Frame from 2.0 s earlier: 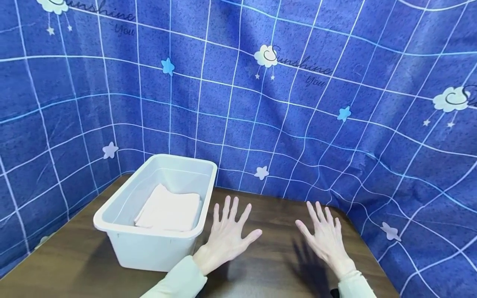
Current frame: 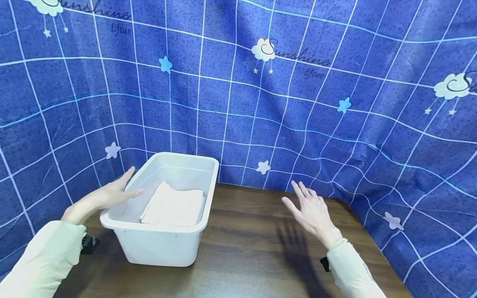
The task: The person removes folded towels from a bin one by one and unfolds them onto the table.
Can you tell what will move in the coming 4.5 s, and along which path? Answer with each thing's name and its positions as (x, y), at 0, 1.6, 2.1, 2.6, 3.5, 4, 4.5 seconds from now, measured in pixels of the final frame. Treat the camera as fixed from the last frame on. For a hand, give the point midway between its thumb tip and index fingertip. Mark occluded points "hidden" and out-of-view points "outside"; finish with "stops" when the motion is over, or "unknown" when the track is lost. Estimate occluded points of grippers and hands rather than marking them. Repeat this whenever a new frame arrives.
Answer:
pale pink towel: (174, 206) (174, 206) (174, 206) (152, 213) (156, 216) (157, 213) (158, 211)
right hand: (283, 191) (150, 172) (147, 192) (143, 204) (154, 214) unknown

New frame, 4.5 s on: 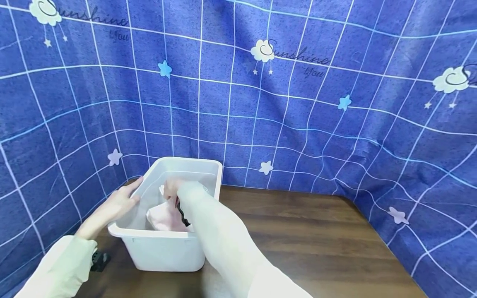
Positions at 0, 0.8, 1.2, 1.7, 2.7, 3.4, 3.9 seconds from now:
pale pink towel: (166, 216) (172, 193) (181, 176) (203, 161) (247, 170) (273, 197) (275, 220)
right hand: (166, 195) (169, 168) (181, 152) (205, 138) (247, 148) (270, 176) (266, 195)

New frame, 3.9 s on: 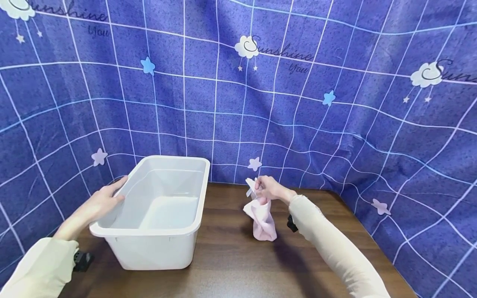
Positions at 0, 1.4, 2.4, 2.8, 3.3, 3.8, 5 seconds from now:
pale pink towel: (261, 216) (241, 221) (240, 220) (241, 220) (240, 221) (253, 219) (262, 213)
left hand: (120, 185) (120, 184) (199, 185) (200, 188) (217, 194) (239, 207) (230, 220)
right hand: (253, 192) (219, 204) (221, 211) (224, 215) (231, 205) (249, 188) (291, 180)

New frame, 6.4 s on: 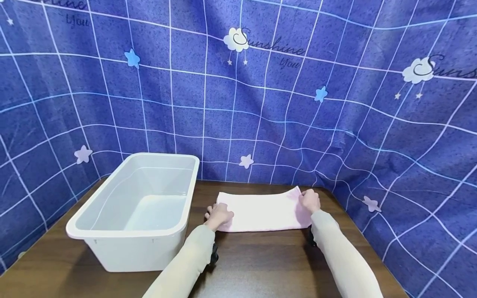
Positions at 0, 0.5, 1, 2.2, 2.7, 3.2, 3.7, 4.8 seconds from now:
pale pink towel: (263, 212) (264, 212) (266, 211) (266, 212) (268, 211) (269, 216) (268, 230) (269, 237)
left hand: (224, 216) (225, 204) (227, 203) (228, 206) (228, 204) (227, 220) (222, 257) (236, 259)
right hand: (296, 196) (292, 191) (296, 191) (296, 191) (302, 190) (314, 210) (327, 243) (285, 209)

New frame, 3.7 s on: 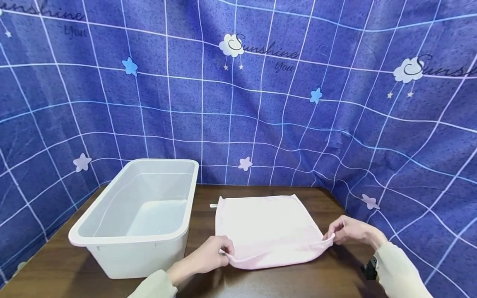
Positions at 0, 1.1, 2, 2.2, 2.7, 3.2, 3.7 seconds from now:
left hand: (223, 260) (238, 261) (234, 212) (232, 211) (240, 220) (242, 230) (244, 247)
right hand: (327, 242) (284, 210) (278, 200) (278, 202) (277, 205) (277, 214) (285, 227)

